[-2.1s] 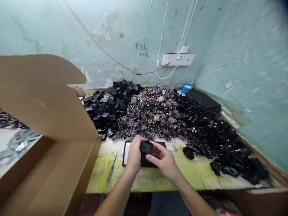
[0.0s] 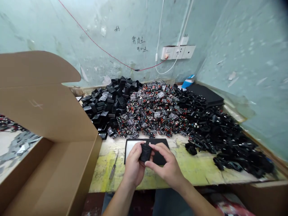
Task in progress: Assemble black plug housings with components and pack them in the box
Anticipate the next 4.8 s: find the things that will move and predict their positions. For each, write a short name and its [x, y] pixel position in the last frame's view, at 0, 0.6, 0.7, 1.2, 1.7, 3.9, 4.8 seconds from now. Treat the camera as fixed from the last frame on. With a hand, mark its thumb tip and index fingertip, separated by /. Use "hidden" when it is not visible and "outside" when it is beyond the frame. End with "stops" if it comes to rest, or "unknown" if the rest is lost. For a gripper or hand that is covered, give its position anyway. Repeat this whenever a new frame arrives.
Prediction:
assembled black plug adapter: [145, 152] [144, 154] [144, 154] [145, 150] [144, 150] hidden [92, 139]
left hand: [142, 144]/[145, 144] [135, 138]/[143, 145] [137, 137]/[144, 145] [138, 134]/[144, 142] [137, 137]/[141, 142] [95, 136]/[95, 137] [141, 139]/[135, 132]
right hand: [147, 161]/[148, 145] [147, 163]/[147, 147] [147, 163]/[147, 147] [146, 158]/[149, 144] [146, 158]/[148, 143] [164, 167]/[161, 163] [162, 155]/[159, 149]

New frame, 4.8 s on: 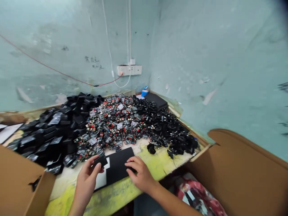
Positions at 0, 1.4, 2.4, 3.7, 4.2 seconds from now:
open black plug housing: [100, 161] [100, 167] [108, 175] [102, 168] [110, 170]
small circuit board: hidden [114, 153] [111, 161] [103, 165] [104, 168]
left hand: [103, 162]/[99, 155] [104, 170]/[101, 163] [106, 178]/[108, 176] [109, 164]/[114, 162] [112, 167]/[117, 166]
right hand: [129, 170]/[125, 165] [118, 153]/[116, 151] [117, 164]/[118, 155] [118, 159]/[115, 157] [117, 162]/[114, 159]

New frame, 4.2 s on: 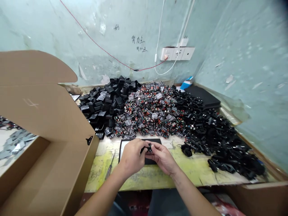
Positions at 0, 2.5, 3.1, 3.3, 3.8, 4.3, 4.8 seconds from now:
small circuit board: [149, 149] [156, 149] [156, 149] [156, 149] hidden hidden hidden
small grey square sheet: hidden hidden [157, 149] [157, 149] [148, 152] [146, 151] [145, 151]
left hand: [145, 148]/[150, 149] [152, 154]/[151, 144] [145, 153]/[146, 147] [145, 157]/[145, 141] [149, 156]/[148, 146] [145, 158]/[145, 149] [144, 159]/[145, 150]

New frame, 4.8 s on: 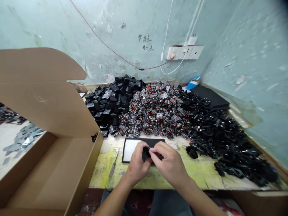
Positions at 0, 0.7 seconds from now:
right hand: [153, 151]/[150, 155] [155, 147]/[153, 146]

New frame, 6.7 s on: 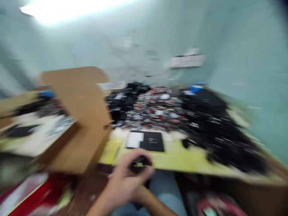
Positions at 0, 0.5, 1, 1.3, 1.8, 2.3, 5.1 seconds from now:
open black plug housing: [140, 164] [134, 143] [131, 134] stops

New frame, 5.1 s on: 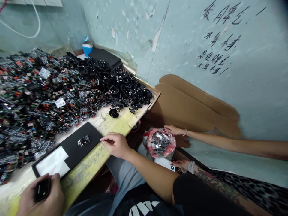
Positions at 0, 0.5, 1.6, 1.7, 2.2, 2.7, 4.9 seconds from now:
open black plug housing: [42, 190] [42, 187] [37, 200] [30, 204] [37, 197] [29, 194] hidden
left hand: [60, 173]/[50, 172] [54, 179]/[45, 179] [50, 185]/[40, 185] [49, 185]/[39, 185] [47, 185]/[41, 180] [46, 180]/[41, 178] unknown
right hand: [103, 143]/[99, 142] [119, 140]/[118, 135] [114, 144]/[111, 144] [114, 146]/[111, 145] [96, 152]/[90, 149] [95, 153]/[89, 152] [115, 135]/[113, 132]

